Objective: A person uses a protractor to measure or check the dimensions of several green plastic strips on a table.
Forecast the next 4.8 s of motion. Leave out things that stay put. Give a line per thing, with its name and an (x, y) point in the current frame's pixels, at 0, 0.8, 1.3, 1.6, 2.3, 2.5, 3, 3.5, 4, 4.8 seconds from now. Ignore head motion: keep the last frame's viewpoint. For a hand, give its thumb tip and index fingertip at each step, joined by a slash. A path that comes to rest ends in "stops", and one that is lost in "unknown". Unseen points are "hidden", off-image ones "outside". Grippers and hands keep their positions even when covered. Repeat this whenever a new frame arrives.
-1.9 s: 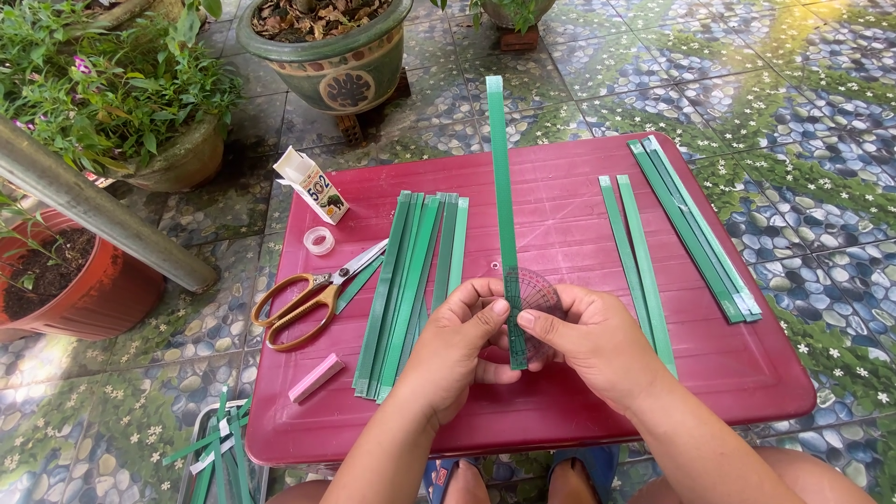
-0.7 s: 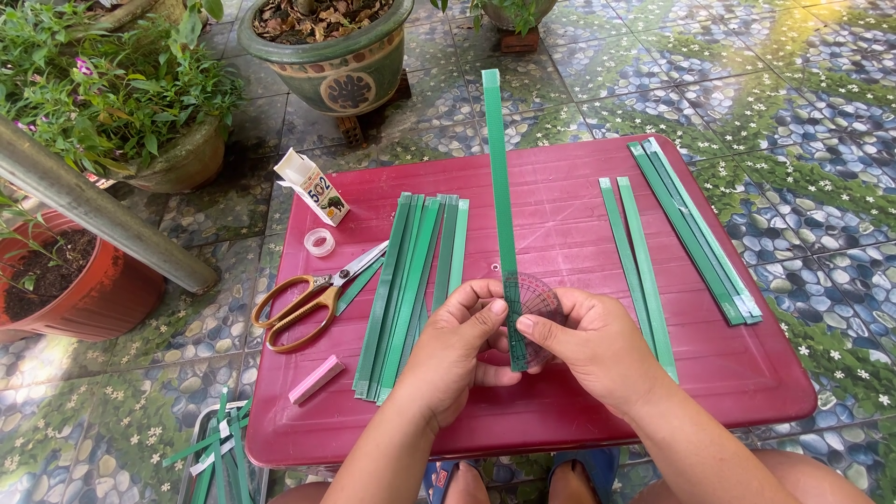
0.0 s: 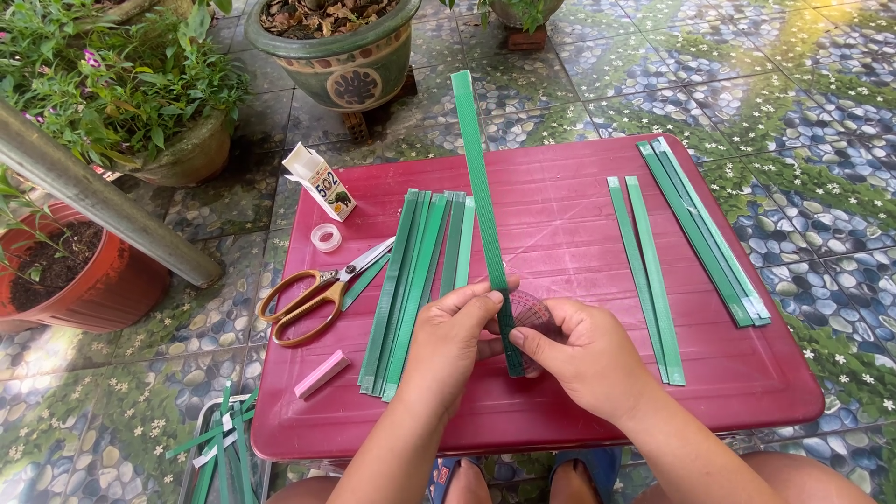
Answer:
clear semicircular protractor: (529, 330) (527, 332) (525, 330) (543, 315) (572, 284) (572, 284) (572, 284) (565, 292) (524, 335) (539, 321)
bright green plastic strip: (489, 228) (484, 227) (479, 229) (478, 228) (554, 269) (554, 269) (554, 270) (547, 285) (500, 331) (498, 338)
left hand: (497, 295)/(518, 280) (496, 296)/(514, 285) (492, 296)/(507, 287) (491, 297)/(504, 287) (533, 334)/(551, 339) (532, 334)/(550, 337) (531, 337)/(550, 336) (512, 332)/(539, 313) (490, 300)/(516, 287) (483, 303)/(511, 292)
right hand: (513, 332)/(508, 336) (511, 333)/(507, 341) (512, 333)/(505, 331) (533, 315)/(524, 311) (561, 286)/(553, 280) (559, 286)/(551, 282) (559, 287)/(551, 281) (551, 294)/(545, 294) (509, 338)/(511, 348) (527, 321)/(515, 316)

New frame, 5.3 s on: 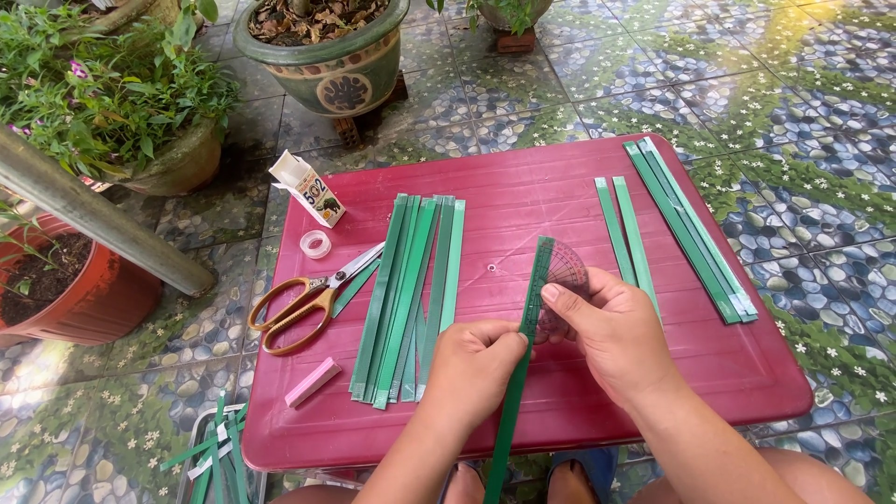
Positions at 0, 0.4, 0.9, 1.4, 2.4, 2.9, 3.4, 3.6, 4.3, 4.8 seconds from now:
clear semicircular protractor: (559, 287) (559, 288) (559, 290) (558, 326) (636, 272) (622, 275) (575, 287) (543, 306) (536, 313) (531, 317)
bright green plastic strip: (518, 377) (518, 377) (514, 375) (537, 306) (644, 271) stops
dark green plastic strip: (437, 297) (437, 297) (437, 297) (437, 297) (435, 298) (433, 297) (478, 256) (499, 236) (518, 231) (507, 220)
left hand: (516, 345)/(502, 365) (517, 346)/(516, 368) (513, 337)/(522, 357) (461, 307)/(441, 290) (419, 339)/(413, 318) (419, 342)/(415, 317) (460, 304)/(467, 295) (492, 303)/(494, 294) (510, 315)/(520, 287) (504, 310)/(514, 287)
right hand: (547, 289)/(539, 286) (545, 290)/(538, 287) (558, 277)/(547, 283) (552, 296)/(529, 310) (643, 255)/(634, 266) (630, 258)/(624, 276) (577, 273)/(567, 279) (528, 306)/(528, 304) (518, 316)/(507, 301) (514, 321)/(508, 312)

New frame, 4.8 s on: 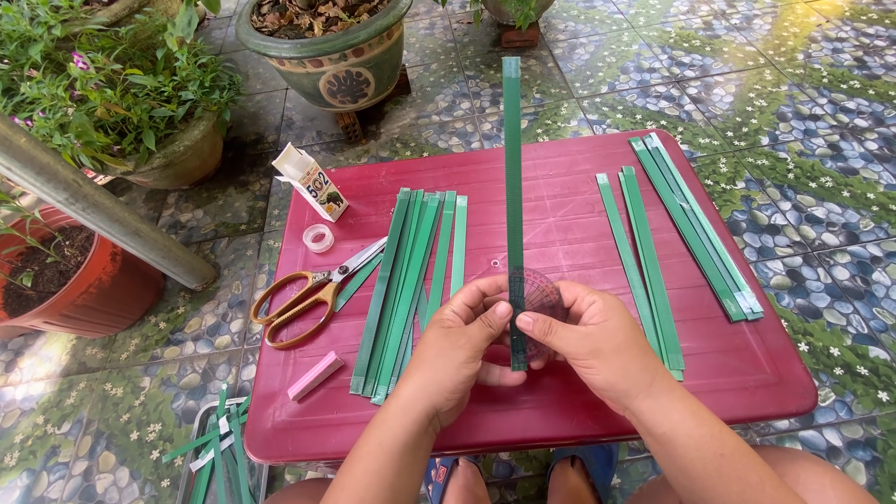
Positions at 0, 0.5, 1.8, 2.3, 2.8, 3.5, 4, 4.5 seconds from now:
clear semicircular protractor: (536, 314) (532, 316) (532, 324) (521, 337) (522, 338) (525, 331) (567, 285) (566, 287)
dark green plastic strip: (514, 216) (508, 217) (508, 226) (485, 236) (484, 235) (475, 235) (546, 268) (548, 274)
left hand: (510, 306)/(519, 283) (508, 304)/(515, 280) (502, 304)/(514, 292) (492, 302)/(517, 290) (492, 300)/(516, 292) (483, 299)/(490, 291) (518, 336)/(521, 362) (521, 338)/(524, 367)
right hand: (519, 318)/(513, 309) (515, 320)/(509, 313) (513, 327)/(507, 324) (502, 341)/(506, 346) (501, 341)/(509, 348) (509, 337)/(505, 335) (555, 288)/(550, 280) (553, 289)/(548, 284)

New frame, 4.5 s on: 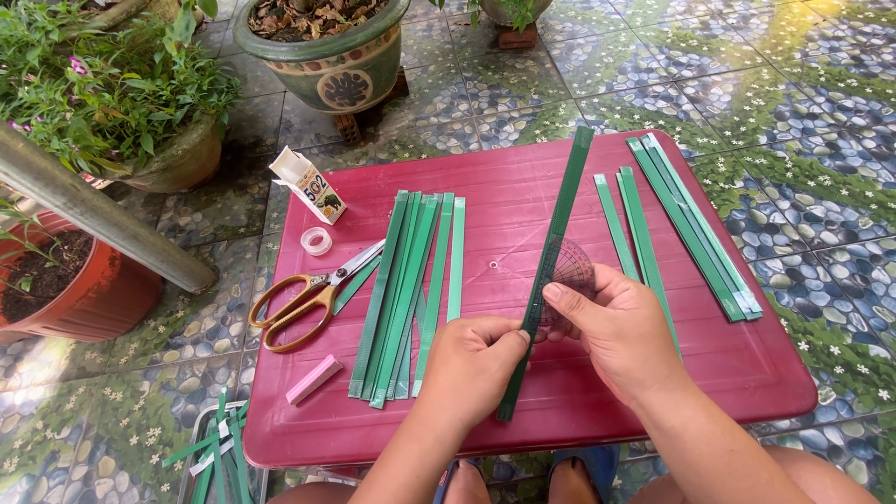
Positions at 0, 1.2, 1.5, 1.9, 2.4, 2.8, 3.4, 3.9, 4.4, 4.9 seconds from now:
clear semicircular protractor: (563, 287) (555, 294) (523, 325) (515, 337) (514, 341) (515, 336) (580, 278) (566, 287) stops
dark green plastic strip: (545, 274) (538, 290) (504, 323) (493, 332) (493, 336) (489, 335) (522, 375) stops
left hand: (518, 339)/(521, 367) (514, 343)/(512, 356) (493, 304)/(512, 307) (481, 303)/(512, 294) (480, 305)/(508, 296) (476, 303)/(500, 296) (523, 341)/(540, 362) (521, 345)/(504, 369) (529, 342)/(543, 365) (527, 342)/(556, 353)
right hand: (550, 289)/(545, 284) (538, 298)/(539, 298) (506, 330)/(500, 328) (498, 342)/(496, 343) (495, 346)/(500, 348) (499, 344)/(498, 340) (563, 280)/(564, 272) (551, 289)/(546, 282) stops

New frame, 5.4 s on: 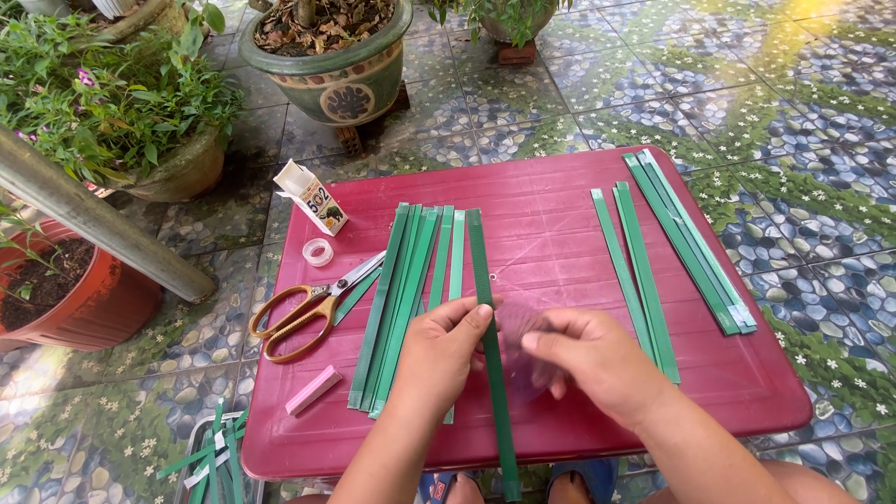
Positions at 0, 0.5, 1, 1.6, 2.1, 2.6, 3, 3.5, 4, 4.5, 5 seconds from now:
clear semicircular protractor: (526, 347) (652, 275) (675, 273) (641, 271) (636, 272) (631, 271) (539, 322) (538, 322) (553, 311) (537, 325) (534, 327)
dark green plastic strip: (493, 353) (653, 288) stops
green plastic strip with crease: (435, 302) (435, 302) (435, 305) (433, 305) (431, 305) (439, 301) (496, 266) (514, 251) (541, 243) (517, 238) (515, 233)
left hand: (488, 308)/(502, 301) (460, 331)/(427, 315) (434, 339)/(417, 327) (421, 345)/(414, 319) (421, 342)/(412, 327) (430, 326)/(433, 321) (493, 311)/(499, 309) (509, 321)/(518, 309) (518, 337)/(524, 327) (514, 322)/(519, 307) (510, 320)/(516, 305)
right hand: (524, 341)/(521, 356) (653, 269)/(645, 270) (677, 263)/(675, 282) (644, 262)/(634, 277) (637, 264)/(630, 278) (632, 262)/(624, 277) (530, 323)/(528, 320) (523, 324)/(513, 314) (540, 310)/(539, 312) (524, 323)/(516, 315) (520, 328)/(510, 319)

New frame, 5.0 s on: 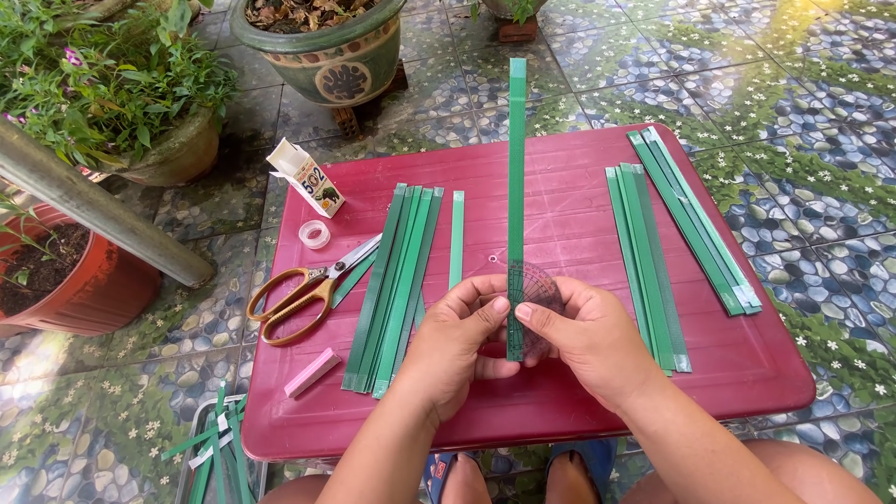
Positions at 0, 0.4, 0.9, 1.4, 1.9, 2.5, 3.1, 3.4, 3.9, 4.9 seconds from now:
clear semicircular protractor: (535, 308) (534, 309) (534, 310) (526, 323) (518, 329) (518, 329) (527, 318) (562, 282) stops
green plastic strip with crease: (515, 211) (514, 209) (514, 208) (495, 224) (477, 225) (473, 224) (469, 229) (526, 254) (545, 270) (546, 273)
left hand: (510, 301)/(516, 286) (509, 301)/(517, 287) (510, 303)/(515, 288) (491, 297)/(501, 287) (487, 294)/(506, 279) (486, 295)/(504, 282) (480, 294)/(498, 287) (508, 321)/(518, 315) (518, 333)/(524, 356) (519, 334)/(509, 360)
right hand: (520, 309)/(510, 301) (519, 308)/(511, 301) (517, 310)/(511, 305) (508, 322)/(510, 323) (503, 328)/(505, 331) (505, 329)/(502, 326) (513, 319)/(506, 318) (550, 283)/(548, 276) stops

